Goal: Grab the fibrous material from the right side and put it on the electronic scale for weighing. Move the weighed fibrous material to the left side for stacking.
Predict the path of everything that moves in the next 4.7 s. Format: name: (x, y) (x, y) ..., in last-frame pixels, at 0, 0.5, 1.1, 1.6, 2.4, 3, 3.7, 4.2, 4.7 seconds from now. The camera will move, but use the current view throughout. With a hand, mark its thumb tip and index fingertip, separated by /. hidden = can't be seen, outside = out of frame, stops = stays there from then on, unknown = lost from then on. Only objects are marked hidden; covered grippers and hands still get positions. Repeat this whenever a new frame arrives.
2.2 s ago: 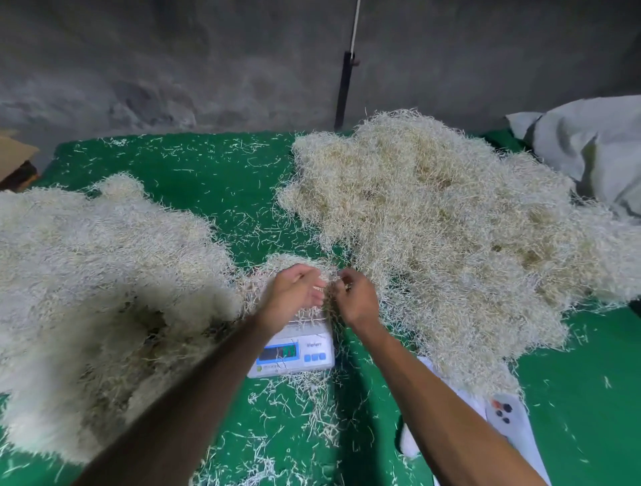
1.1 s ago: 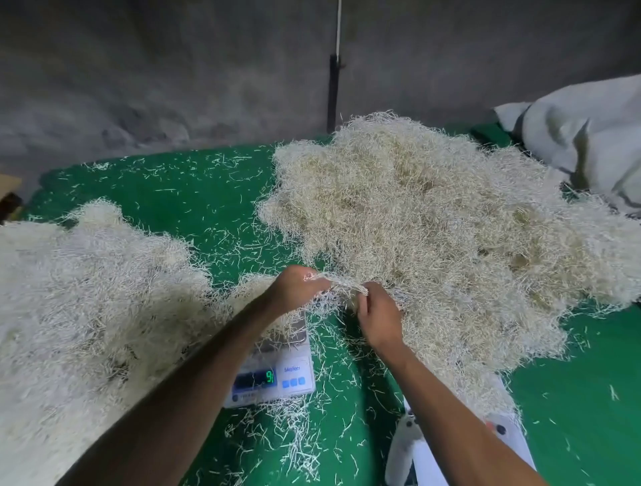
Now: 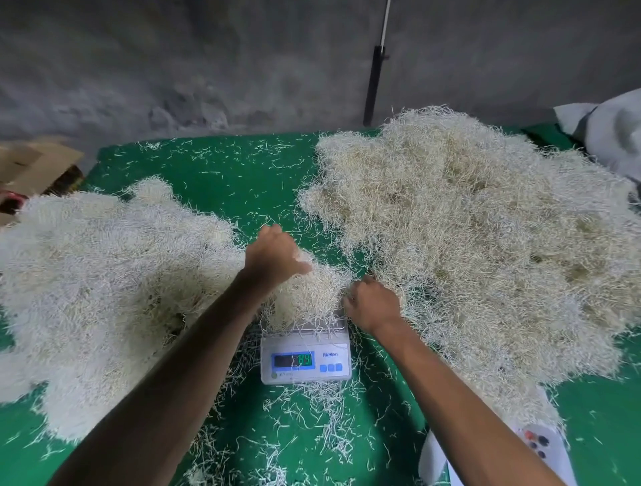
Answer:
clump of pale shredded fiber: (306, 295) (306, 295) (302, 292) (300, 291) (272, 272) (241, 250) (238, 236) (221, 252) (188, 262)
left hand: (311, 269)/(289, 267) (291, 274)/(286, 247) (283, 335)/(278, 269) (288, 317)/(268, 272) (264, 277)/(277, 267) (201, 283)/(203, 284) (226, 232)/(246, 225) unknown
right hand: (348, 296)/(355, 299) (339, 277)/(342, 273) (291, 299)/(311, 257) (295, 273)/(315, 257) (238, 255)/(251, 271) (207, 258)/(204, 247) (220, 232)/(220, 214) (214, 240)/(199, 223) (159, 213)/(162, 249)

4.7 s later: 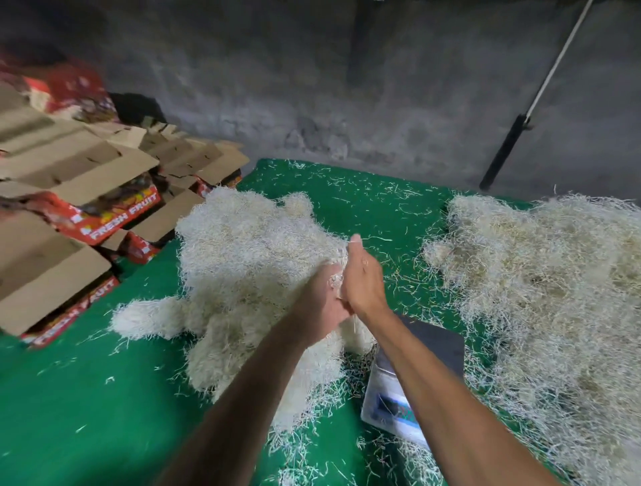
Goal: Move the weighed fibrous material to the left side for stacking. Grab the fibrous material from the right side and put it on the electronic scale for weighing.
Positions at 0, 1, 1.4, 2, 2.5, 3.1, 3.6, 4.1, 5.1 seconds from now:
clump of pale shredded fiber: hidden hidden (523, 374) (512, 362) (511, 373) (525, 359) (527, 372) (457, 318) (499, 309)
left hand: (344, 281)/(356, 282) (485, 292)/(489, 317) (525, 371)/(523, 389) (526, 327)/(520, 334) (524, 354)/(513, 339) (591, 364)/(537, 308) (594, 363)/(525, 323) (478, 296)/(454, 298) (507, 286)/(514, 300)
right hand: (354, 238)/(341, 267) (504, 332)/(510, 320) (523, 380)/(527, 382) (520, 429)/(525, 427) (539, 399)/(549, 376) (564, 387)/(591, 380) (606, 367)/(604, 364) (596, 365)/(612, 364) (546, 306)/(515, 292)

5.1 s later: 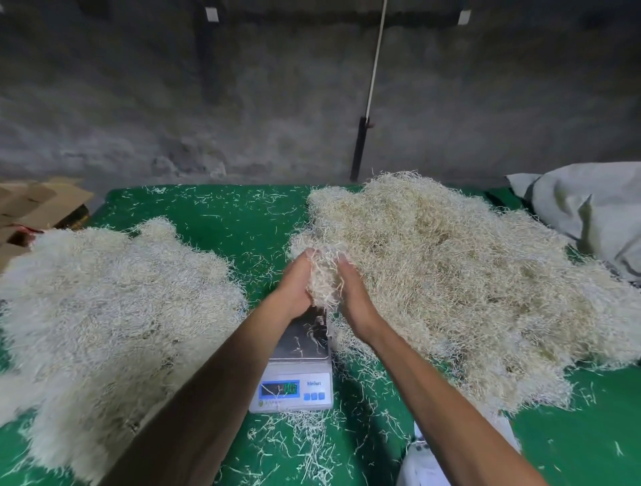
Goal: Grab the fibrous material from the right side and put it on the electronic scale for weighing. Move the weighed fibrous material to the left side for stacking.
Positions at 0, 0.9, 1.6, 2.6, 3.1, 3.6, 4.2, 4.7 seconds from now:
clump of pale shredded fiber: (322, 273) (287, 301) (290, 330) stops
left hand: (320, 253)/(332, 262) (276, 303)/(262, 301) (237, 399)/(244, 399) outside/(230, 472) (246, 467)/(247, 448) (256, 476)/(242, 438) (252, 479)/(241, 438) (251, 479)/(241, 439)
right hand: (334, 259)/(322, 255) (307, 310)/(313, 289) (318, 423)/(337, 393) (292, 479)/(299, 435) (301, 461)/(300, 444) (301, 302)/(300, 296) (293, 281)/(294, 276) (300, 414)/(314, 418)

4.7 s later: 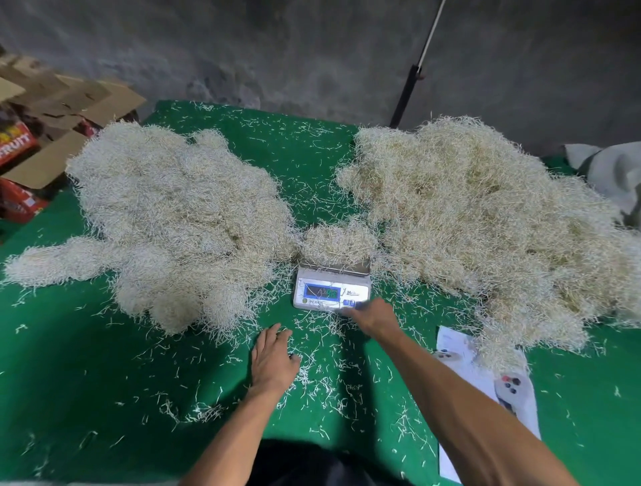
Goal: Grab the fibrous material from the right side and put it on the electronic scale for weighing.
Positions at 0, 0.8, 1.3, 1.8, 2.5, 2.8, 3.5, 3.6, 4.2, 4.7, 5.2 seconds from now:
clump of pale shredded fiber: (338, 246) (338, 246) (338, 246) (338, 246) (338, 246) (338, 246) (338, 246) (338, 246) (338, 246) (331, 238) (323, 220)
left hand: (296, 353)/(287, 324) (298, 353)/(287, 326) (299, 352)/(287, 325) (299, 354)/(288, 326) (300, 352)/(287, 325) (299, 352)/(288, 324) (298, 353)/(288, 325) (298, 353)/(288, 325) (302, 332)/(292, 310) (325, 226)/(317, 220) (312, 212)/(332, 220)
right hand: (343, 310)/(353, 318) (338, 325)/(338, 332) (363, 196)/(362, 204) (365, 203)/(365, 204) (362, 207)/(360, 212) (374, 190)/(367, 182) (364, 192)/(379, 192) (363, 193)/(380, 192) (360, 208)/(376, 210) (352, 209)/(346, 215) (323, 200)/(319, 199)

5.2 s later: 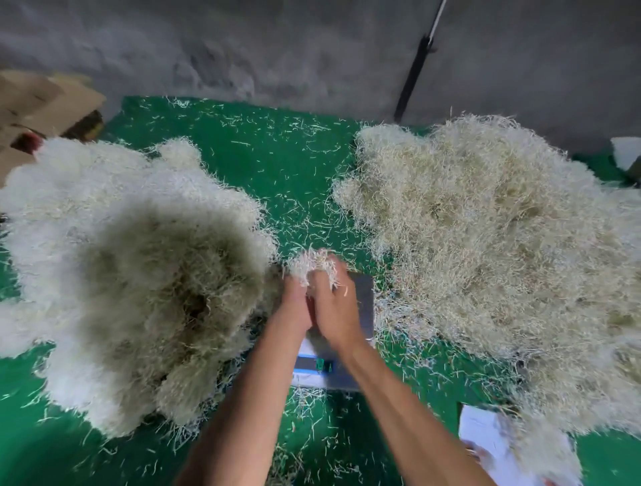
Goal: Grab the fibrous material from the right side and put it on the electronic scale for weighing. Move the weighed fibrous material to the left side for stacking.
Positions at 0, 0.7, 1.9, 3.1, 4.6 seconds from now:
clump of pale shredded fiber: (314, 270) (261, 247) hidden hidden hidden
clump of pale shredded fiber: hidden hidden hidden (423, 299) (324, 295)
left hand: (296, 267)/(324, 271) (243, 234)/(267, 239) (386, 279)/(389, 267) (418, 270)/(428, 277) (297, 333)/(288, 325)
right hand: (307, 264)/(304, 257) (248, 236)/(246, 246) (417, 286)/(434, 262) (452, 252)/(434, 260) (360, 340)/(370, 338)

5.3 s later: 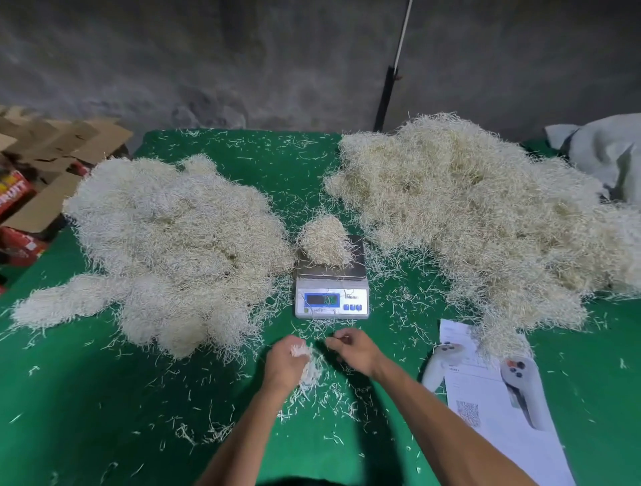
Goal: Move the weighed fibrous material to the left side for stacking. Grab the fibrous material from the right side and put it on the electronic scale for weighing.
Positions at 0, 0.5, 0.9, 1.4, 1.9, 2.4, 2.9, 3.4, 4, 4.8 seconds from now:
clump of pale shredded fiber: (324, 241) (324, 241) (326, 237) (331, 251) (336, 237) (342, 237) (341, 237) (338, 241) (329, 240) (343, 237)
small tuft of fiber scraps: (306, 365) (382, 278) (407, 270) (407, 270) hidden hidden hidden hidden hidden hidden
left hand: (306, 358)/(303, 341) (306, 323)/(305, 319) (320, 230)/(294, 229) (341, 245)/(333, 227) (341, 218)/(326, 212) (357, 202)/(340, 195) (342, 200)/(336, 209) (343, 200)/(344, 213) (335, 218)/(317, 218) (357, 225)/(338, 210)
right hand: (325, 342)/(330, 345) (393, 282)/(394, 278) (359, 242)/(354, 240) (336, 232)/(343, 242) (351, 180)/(354, 196) (362, 179)/(361, 195) (370, 193)/(371, 198) (348, 195)/(349, 200) (392, 214)/(393, 220) (391, 243)/(398, 255)

